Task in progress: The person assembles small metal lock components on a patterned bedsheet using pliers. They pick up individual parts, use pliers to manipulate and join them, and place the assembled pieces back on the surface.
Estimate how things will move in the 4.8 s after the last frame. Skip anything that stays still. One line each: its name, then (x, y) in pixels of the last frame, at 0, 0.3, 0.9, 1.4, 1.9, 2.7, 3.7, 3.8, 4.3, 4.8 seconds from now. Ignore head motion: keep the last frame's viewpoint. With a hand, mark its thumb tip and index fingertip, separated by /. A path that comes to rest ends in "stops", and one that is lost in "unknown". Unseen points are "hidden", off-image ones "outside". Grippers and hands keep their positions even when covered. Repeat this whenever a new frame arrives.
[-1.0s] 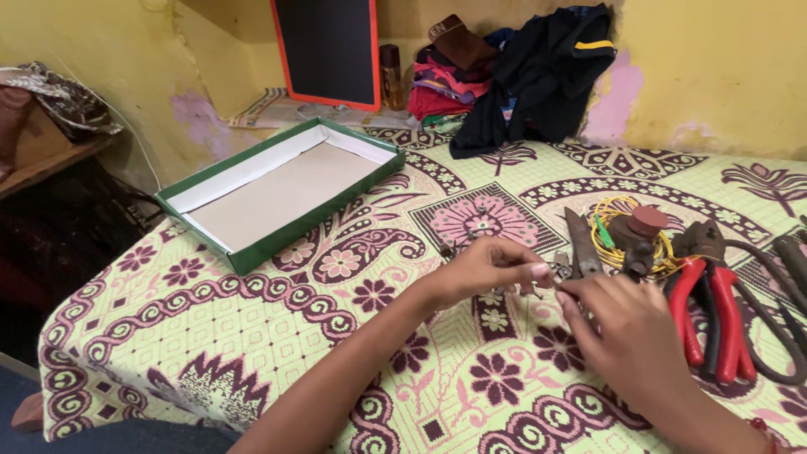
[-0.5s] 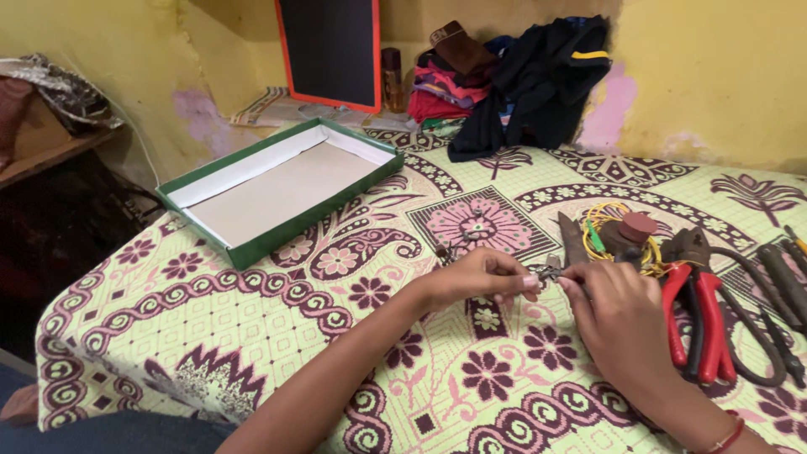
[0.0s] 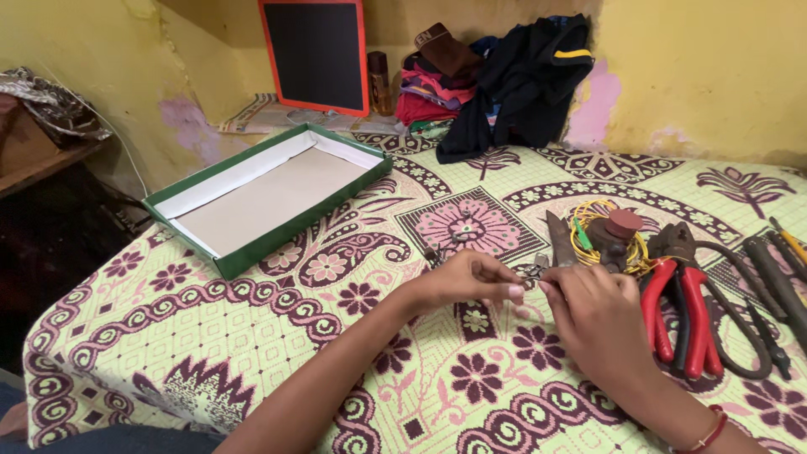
thin metal pin: (531, 280) (532, 282) (526, 287) (524, 291) (524, 301) (521, 298) (518, 300) (518, 301) (521, 301) (524, 291)
left hand: (515, 291)/(523, 287) (518, 283)/(527, 281) (510, 274)/(520, 281) (517, 289)/(518, 301) (513, 277)/(506, 299) (511, 297)/(519, 294) (514, 298)/(515, 296) (515, 298)/(515, 297) (511, 300)/(518, 291) (509, 289)/(504, 278)
right hand: (547, 291)/(550, 282) (544, 294)/(547, 286) (540, 298)/(545, 290) (534, 299)/(545, 291) (526, 313)/(537, 297) (534, 313)/(528, 290) (538, 317)/(531, 300) (537, 317)/(530, 303) (538, 317)/(536, 305) (545, 305)/(535, 286)

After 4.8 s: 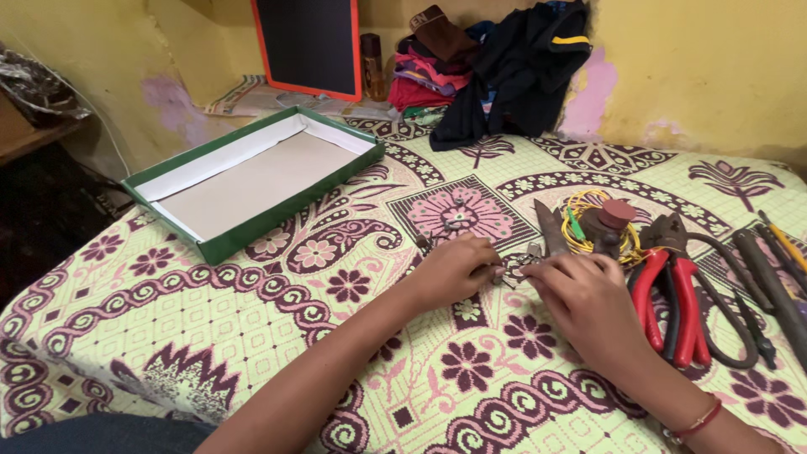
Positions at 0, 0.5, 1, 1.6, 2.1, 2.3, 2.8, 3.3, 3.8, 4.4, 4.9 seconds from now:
thin metal pin: (518, 277) (528, 289) (523, 294) (519, 292) (517, 292) (516, 291) (517, 292) (517, 291) (522, 288) (530, 270) (523, 276)
left hand: (503, 275)/(498, 265) (489, 284)/(503, 280) (496, 285)/(506, 278) (498, 283)/(504, 278) (498, 283)/(500, 277) (497, 282)/(500, 276) (498, 283)/(502, 277) (500, 283)/(504, 275) (500, 281)/(501, 274) (497, 285)/(506, 279) (501, 286)/(505, 282)
right hand: (539, 291)/(529, 272) (537, 295)/(541, 284) (535, 298)/(543, 289) (530, 305)/(540, 294) (527, 303)/(539, 295) (526, 303)/(538, 294) (524, 303)/(537, 294) (525, 302)/(537, 293) (532, 291)/(542, 287) (541, 279)/(542, 269) (536, 287)/(539, 274)

